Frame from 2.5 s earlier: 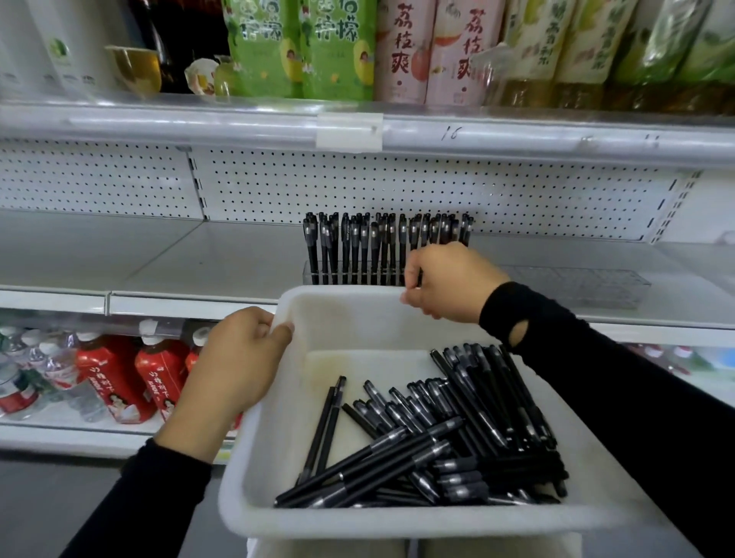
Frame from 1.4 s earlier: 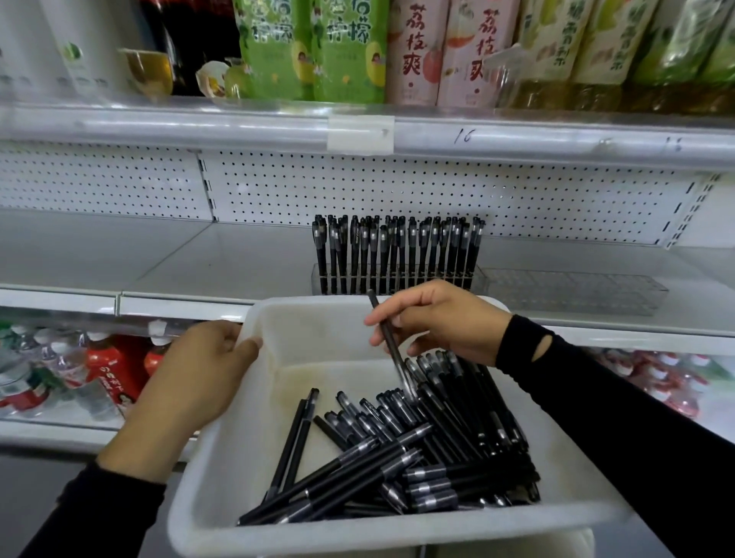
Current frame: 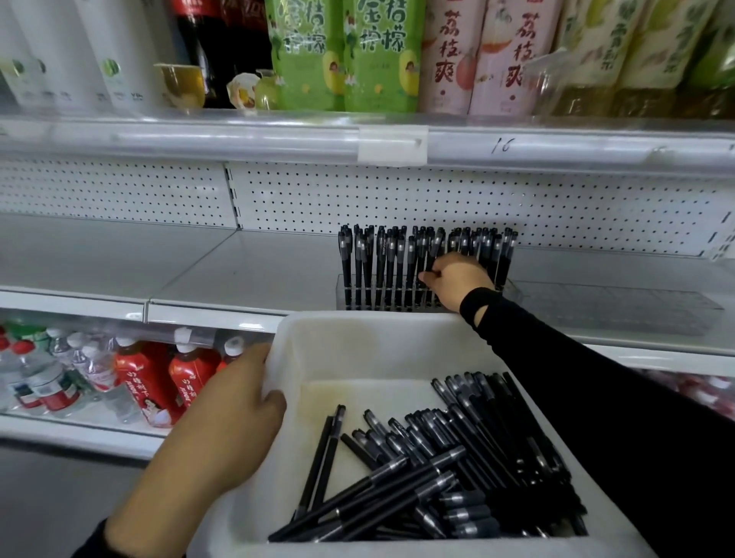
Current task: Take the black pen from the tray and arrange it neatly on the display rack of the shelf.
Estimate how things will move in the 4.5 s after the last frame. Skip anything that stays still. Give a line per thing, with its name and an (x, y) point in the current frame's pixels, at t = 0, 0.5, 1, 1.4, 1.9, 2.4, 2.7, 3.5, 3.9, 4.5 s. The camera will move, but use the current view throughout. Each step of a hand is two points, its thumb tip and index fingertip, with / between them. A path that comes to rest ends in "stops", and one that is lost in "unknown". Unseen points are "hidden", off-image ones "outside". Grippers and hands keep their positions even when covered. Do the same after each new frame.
white plastic tray: (411, 439) (424, 433) (426, 436) (427, 434) (427, 434) (429, 436) (425, 435) (429, 439) (430, 438) (434, 442)
black pen: hidden hidden hidden (433, 428) (405, 364) (456, 224) (445, 242) (439, 266) hidden hidden
left hand: (273, 380)/(280, 334) (290, 362)/(301, 336) (280, 367)/(292, 341) (284, 369)/(298, 341) (285, 370)/(300, 344) (282, 373)/(300, 345) (280, 373)/(297, 344) (281, 372)/(300, 346) (284, 369)/(301, 350) (279, 369)/(294, 349)
right hand: (420, 271)/(434, 283) (423, 275)/(443, 289) (414, 409)/(452, 407) (402, 408)/(426, 410) (395, 354)/(396, 352) (449, 231)/(443, 228) (441, 248)/(440, 252) (437, 254)/(453, 271) (415, 454)/(402, 421) (402, 438)/(423, 434)

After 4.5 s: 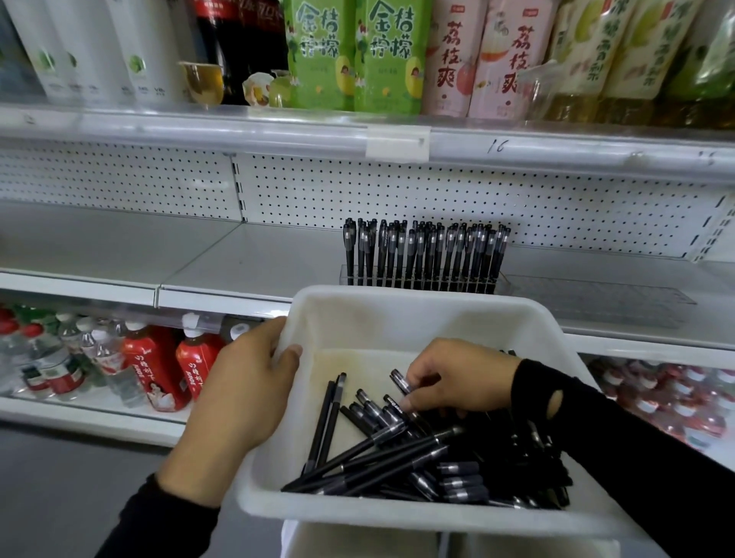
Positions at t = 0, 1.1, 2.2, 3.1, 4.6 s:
white plastic tray: (430, 410) (440, 411) stops
black pen: (425, 412) (451, 243) (449, 265) hidden hidden
black pen: hidden hidden hidden (463, 381) (455, 259)
left hand: (292, 342)/(304, 325) (301, 338)/(316, 325) (303, 338)/(316, 322) (305, 339)/(316, 318) (308, 341)/(322, 320)
right hand: (400, 408)/(419, 405) (449, 226)/(450, 234) (440, 265)/(464, 284) (414, 363)/(424, 362) (448, 252)/(457, 258)

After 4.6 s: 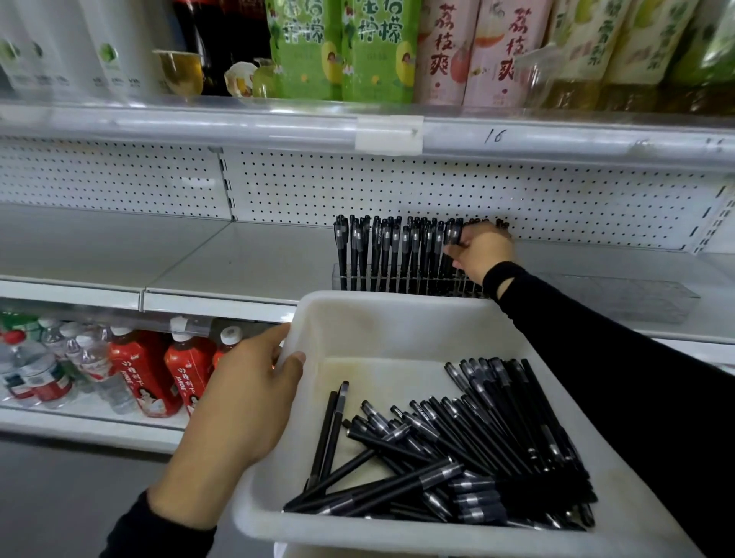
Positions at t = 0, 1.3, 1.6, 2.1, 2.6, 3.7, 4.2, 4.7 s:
white plastic tray: (443, 419) (438, 419) (438, 419) (447, 420) (454, 421) (451, 419) (458, 426) (458, 426)
black pen: hidden hidden (472, 408) (465, 317) (482, 229) (470, 260) hidden hidden
left hand: (297, 347)/(312, 324) (297, 347)/(309, 322) (297, 347)/(310, 325) (305, 348)/(321, 327) (311, 350)/(326, 329) stops
right hand: (444, 249)/(454, 254) (466, 371)/(458, 366) (451, 389)/(460, 386) (461, 265)/(459, 276) (488, 200)/(488, 190) (471, 245)/(483, 252) (481, 390)/(497, 379) (476, 347)/(493, 363)

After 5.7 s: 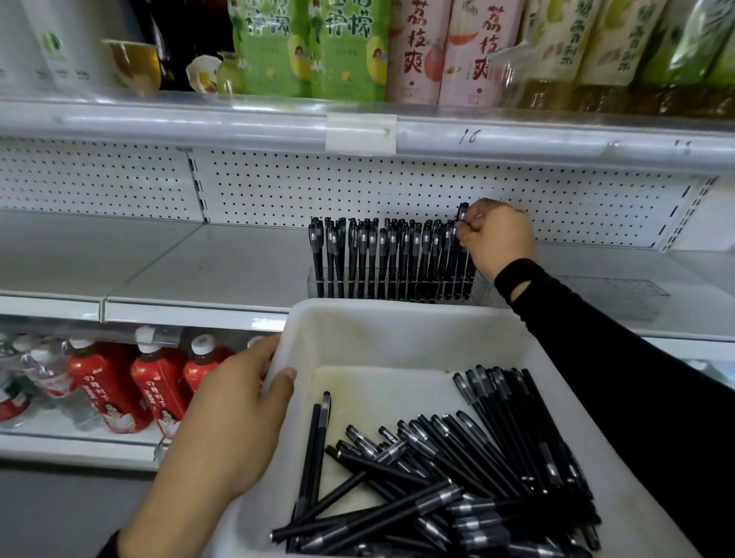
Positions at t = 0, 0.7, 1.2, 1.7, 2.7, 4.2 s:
black pen: (456, 245) (455, 262) hidden hidden hidden hidden
black pen: hidden hidden hidden hidden (464, 289) (469, 263)
right hand: (461, 224)/(465, 226) (444, 262)/(462, 276) (465, 398)/(462, 389) (458, 394)/(461, 397) (467, 259)/(467, 265) (463, 244)/(475, 256)

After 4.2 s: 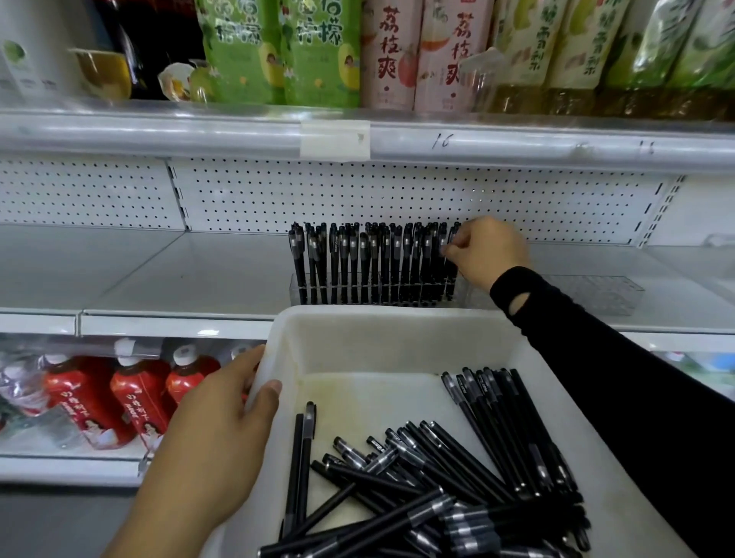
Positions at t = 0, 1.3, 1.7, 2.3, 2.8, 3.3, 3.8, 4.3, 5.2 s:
white plastic tray: (423, 438) (424, 442) (425, 439) (427, 439) (426, 437) (428, 442) (428, 444) (440, 439) (470, 428)
black pen: hidden (438, 274) (454, 239) (450, 255) (450, 267) hidden hidden hidden hidden
black pen: hidden hidden hidden hidden hidden hidden (456, 386) (477, 242) (459, 260)
left hand: (273, 378)/(286, 344) (275, 381)/(285, 343) (276, 379)/(287, 341) (276, 378)/(288, 341) (277, 380)/(292, 345) (278, 383)/(293, 349) (278, 385)/(295, 353) (294, 378)/(313, 347) (327, 372)/(343, 343)
right hand: (442, 246)/(454, 258) (438, 246)/(443, 256) (452, 221)/(461, 219) (446, 241)/(456, 250) (442, 262)/(461, 264) (462, 401)/(484, 384) (438, 364)/(445, 375) (479, 224)/(486, 216) (477, 261)/(485, 251)

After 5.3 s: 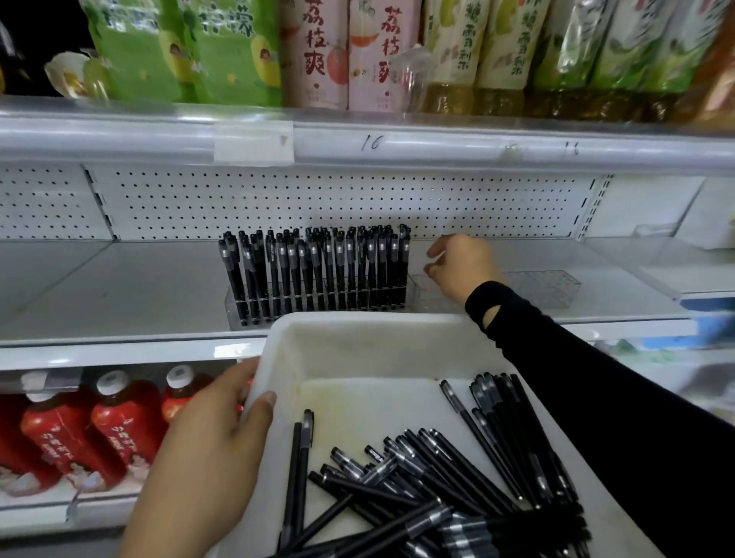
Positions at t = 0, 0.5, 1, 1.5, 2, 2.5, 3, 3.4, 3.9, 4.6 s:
white plastic tray: (421, 445) (490, 419) (545, 431) (518, 428) (502, 430) (479, 420) (474, 413) (476, 409) (483, 409) (493, 421)
black pen: (480, 438) (480, 438) (591, 449) (567, 408) (525, 309) (477, 246) (430, 241) (435, 241) (425, 264) (430, 259)
left hand: (275, 392)/(291, 361) (360, 359)/(370, 325) (408, 354)/(421, 325) (391, 337)/(399, 309) (375, 353)/(389, 325) (354, 351)/(365, 321) (352, 359)/(361, 325) (357, 360)/(368, 324) (363, 363)/(375, 326) (366, 362)/(380, 329)
right hand: (430, 263)/(433, 257) (487, 326)/(515, 346) (567, 407)/(558, 397) (534, 367)/(543, 381) (510, 287)/(512, 299) (478, 236)/(475, 234) (429, 234)/(428, 231) (436, 236)/(434, 237) (421, 262)/(431, 266) (496, 431)/(526, 427)

